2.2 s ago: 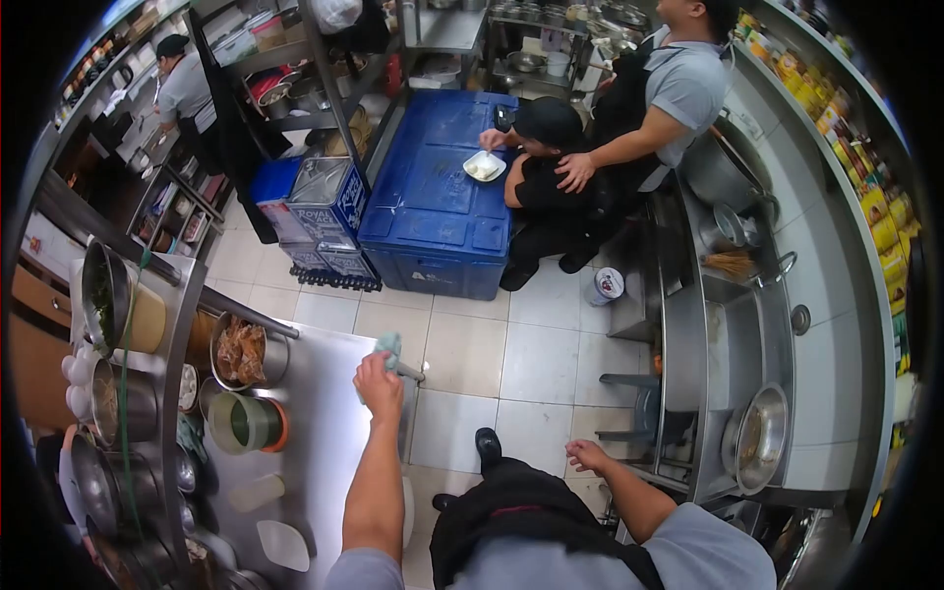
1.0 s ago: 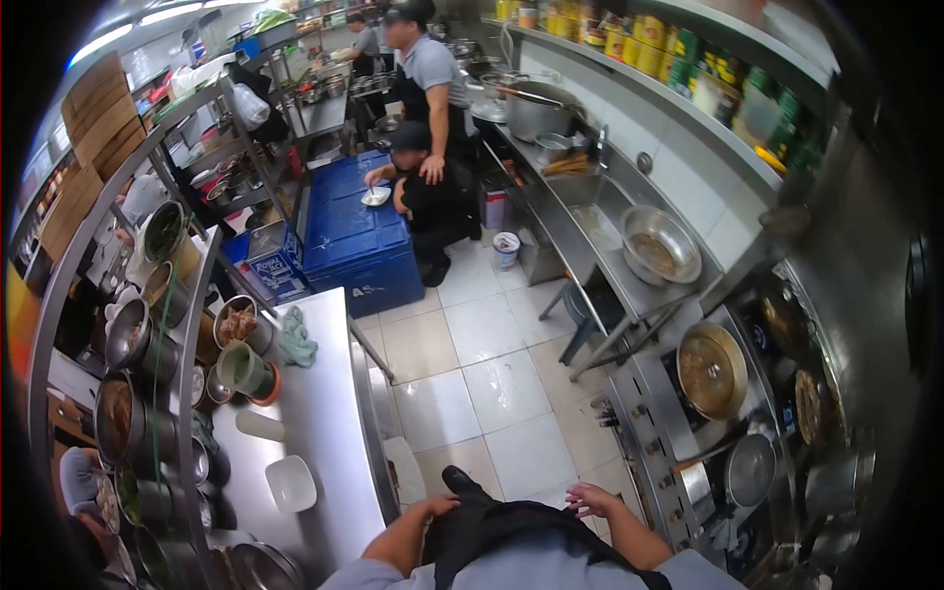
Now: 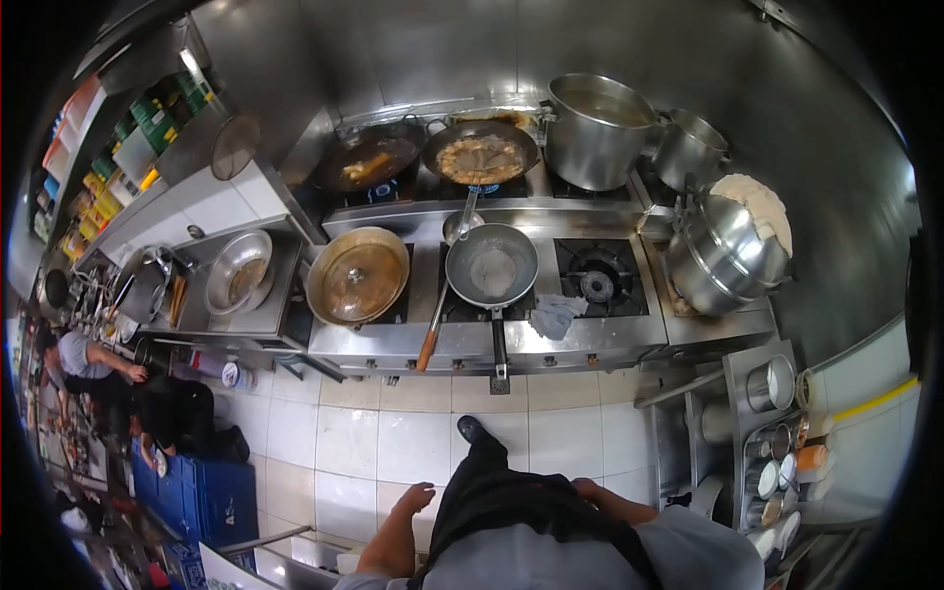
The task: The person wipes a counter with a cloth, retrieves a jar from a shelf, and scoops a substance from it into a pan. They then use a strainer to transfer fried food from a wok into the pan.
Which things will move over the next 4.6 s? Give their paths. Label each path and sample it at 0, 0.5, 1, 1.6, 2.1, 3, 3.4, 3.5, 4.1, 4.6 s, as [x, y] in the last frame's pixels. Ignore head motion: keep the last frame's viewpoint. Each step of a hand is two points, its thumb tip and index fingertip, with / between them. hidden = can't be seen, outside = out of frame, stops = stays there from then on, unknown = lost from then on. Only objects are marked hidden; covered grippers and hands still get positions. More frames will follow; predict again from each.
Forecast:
gray rag: [556, 316] [556, 316] [556, 316] [540, 332] [541, 322] hidden hidden hidden hidden hidden
left hand: [436, 491]/[437, 487] [470, 324]/[472, 333] [472, 294]/[470, 311] [457, 409]/[456, 417] [465, 481]/[464, 486] [371, 459]/[375, 460] [323, 443]/[329, 443] [326, 451]/[332, 452] [387, 558]/[388, 557] [158, 343]/[144, 333]
right hand: [567, 495]/[566, 491] [600, 421]/[600, 424] [558, 333]/[563, 318] [543, 332]/[536, 320] [545, 322]/[541, 309] [515, 352]/[531, 350] [435, 321]/[440, 308] [342, 305]/[341, 292] [119, 318]/[110, 306] [239, 379]/[238, 373]

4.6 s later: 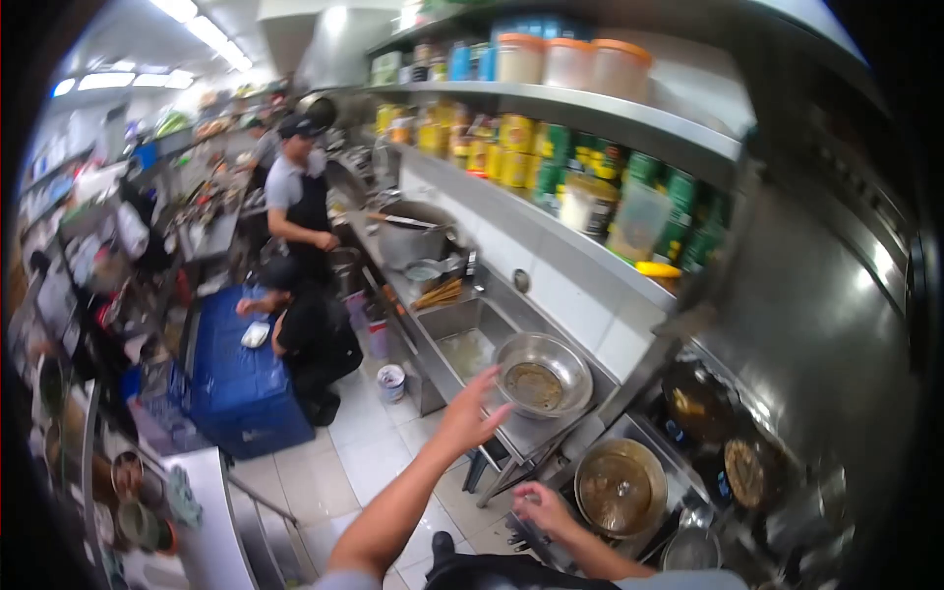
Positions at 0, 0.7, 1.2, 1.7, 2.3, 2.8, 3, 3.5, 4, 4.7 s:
butter tub: [587, 206] [587, 206] [588, 195] [578, 196] [541, 231] [478, 493] [473, 541] [526, 564] outside outside
gold tub lid: [593, 186] [593, 186] [589, 182] [568, 177] [534, 205] [461, 475] [456, 538] [444, 556] outside outside
left hand: [511, 412]/[497, 373] [589, 217]/[561, 175] [597, 211]/[572, 172] [584, 191]/[550, 173] [545, 248]/[506, 208] [447, 519]/[499, 463] [443, 566]/[493, 526] [445, 577]/[456, 528] outside outside
right hand: [518, 503]/[517, 493] [522, 460]/[527, 451] [506, 429]/[508, 423] [565, 286]/[562, 279] [587, 244]/[558, 232] [509, 462]/[470, 458] [503, 512]/[463, 506] [567, 570]/[527, 549] outside unknown

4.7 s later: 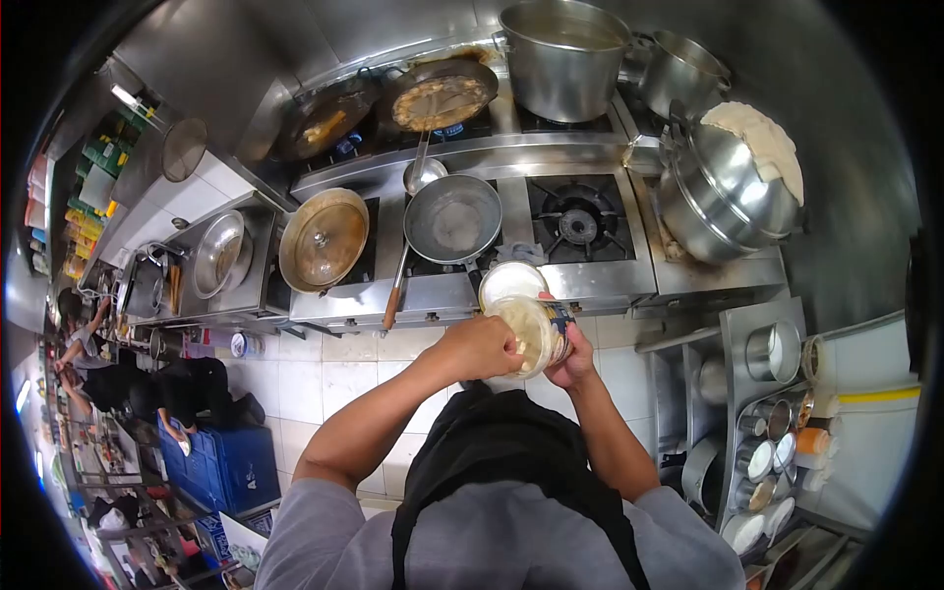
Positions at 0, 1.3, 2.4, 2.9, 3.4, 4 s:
butter tub: [528, 335] [499, 232] [504, 225] [485, 223] [531, 232] [556, 247]
gold tub lid: [512, 285] [492, 190] [490, 189] [467, 188] [511, 203] [533, 215]
white plastic spoon: hidden [484, 220] [455, 202] [468, 218] [443, 216] hidden
left hand: [518, 357]/[504, 356] [457, 225]/[458, 232] [432, 209]/[429, 215] [451, 223]/[452, 232] [438, 232]/[434, 235] [433, 222]/[431, 225]
right hand: [576, 323]/[542, 298] [542, 221]/[520, 210] [541, 207]/[520, 205] [518, 201]/[498, 202] [568, 220]/[539, 218] [595, 236]/[564, 231]

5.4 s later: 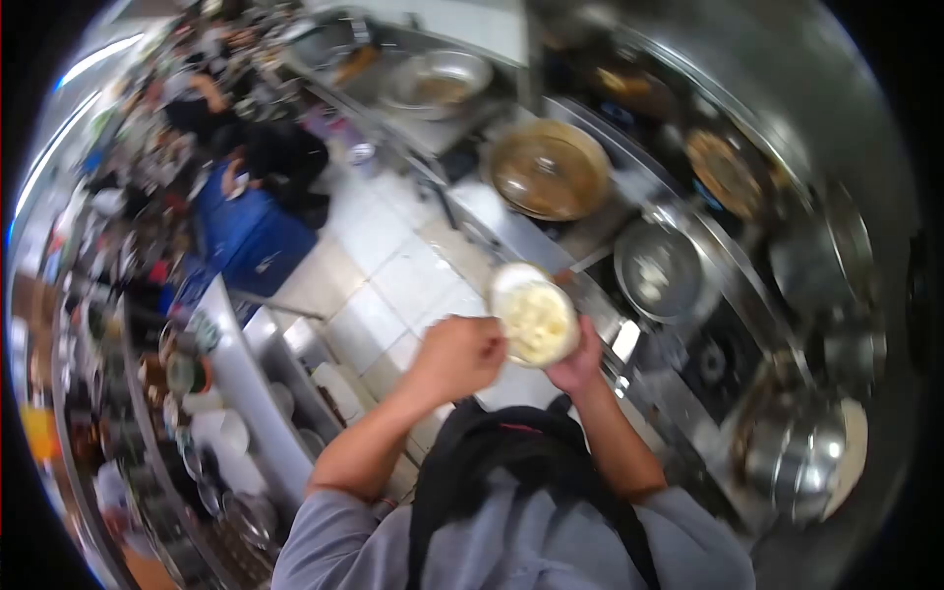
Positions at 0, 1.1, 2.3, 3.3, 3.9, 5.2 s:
butter tub: [537, 323] [712, 388] [284, 410] [207, 361] [208, 297] [223, 132]
gold tub lid: [518, 282] [724, 356] [236, 473] [185, 376] [182, 307] [206, 129]
white plastic spoon: hidden [685, 268] [276, 418] hidden hidden hidden
left hand: [508, 345]/[503, 344] [666, 275]/[660, 275] [234, 497]/[231, 450] [199, 369]/[171, 361] [196, 303]/[173, 293] [199, 133]/[219, 116]
right hand: [593, 314]/[545, 302] [741, 407]/[724, 381] [263, 403]/[259, 425] [196, 346]/[208, 371] [202, 280]/[206, 306] [224, 120]/[243, 119]

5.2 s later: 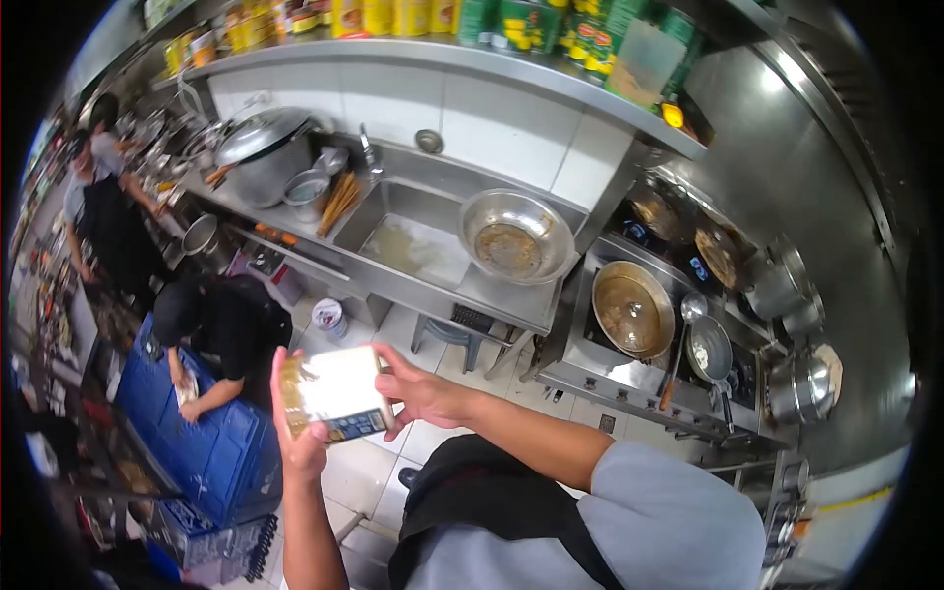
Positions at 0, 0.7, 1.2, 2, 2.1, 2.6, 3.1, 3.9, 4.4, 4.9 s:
butter tub: [339, 394] [587, 9] [564, 36] [564, 36] [564, 36] hidden hidden hidden hidden hidden
gold tub lid: [293, 398] [473, 113] [572, 14] [572, 14] [572, 14] hidden hidden hidden hidden hidden
clear plastic container: [645, 63] [645, 63] [645, 63] [694, 126] [706, 229] outside outside hidden hidden hidden
left hand: [323, 427]/[288, 350] [602, 27]/outside [553, 73]/[562, 48] [465, 224]/[476, 221] [477, 245]/[485, 247] [620, 392]/[613, 394] [679, 490]/[678, 488] [724, 316]/[718, 312] [726, 282]/[718, 280] [729, 279]/[726, 286]
right hand: [382, 380]/[365, 355] [617, 280]/[599, 272] [647, 147]/[676, 134] [648, 112]/[748, 127] [658, 225]/[761, 246] outside outside [608, 575]/[603, 585] [675, 539]/[672, 541] [749, 492]/[747, 493]

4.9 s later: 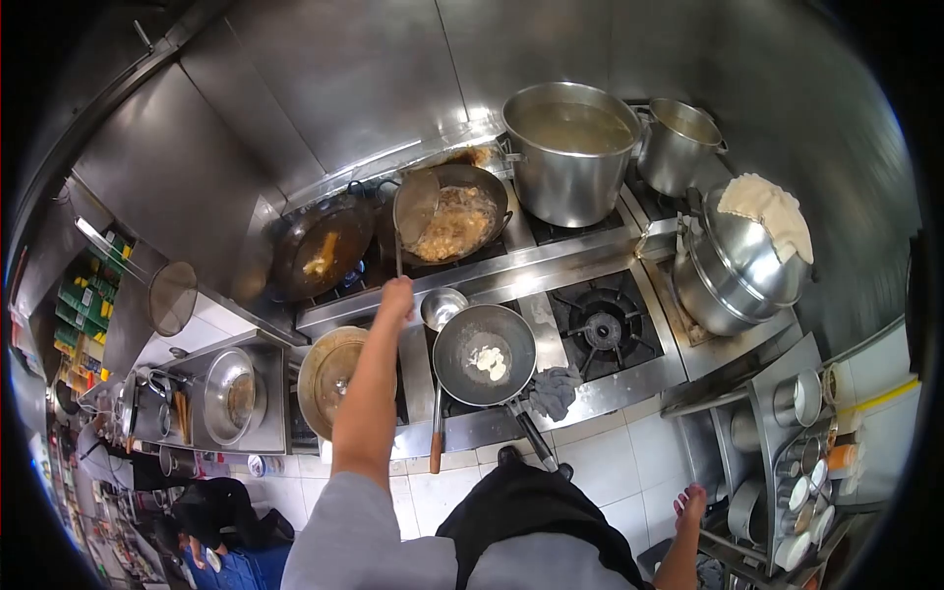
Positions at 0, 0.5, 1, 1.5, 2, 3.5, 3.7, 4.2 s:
metal mesh strainer: [416, 205] [395, 177] [398, 223] [402, 214] [422, 199] [439, 321] [441, 328] [420, 296]
left hand: [408, 276]/[416, 284] [377, 243]/[376, 248] [411, 284]/[414, 280] [416, 284]/[418, 276] [430, 283]/[437, 273] [421, 446]/[430, 432] [426, 454]/[430, 438] [407, 427]/[420, 411]
right hand: [692, 489]/[692, 487] [642, 531]/[640, 526] [663, 519]/[661, 514] [653, 513]/[652, 508] [655, 507]/[654, 503] [651, 499]/[650, 497] [659, 473]/[656, 472] [657, 483]/[655, 483]

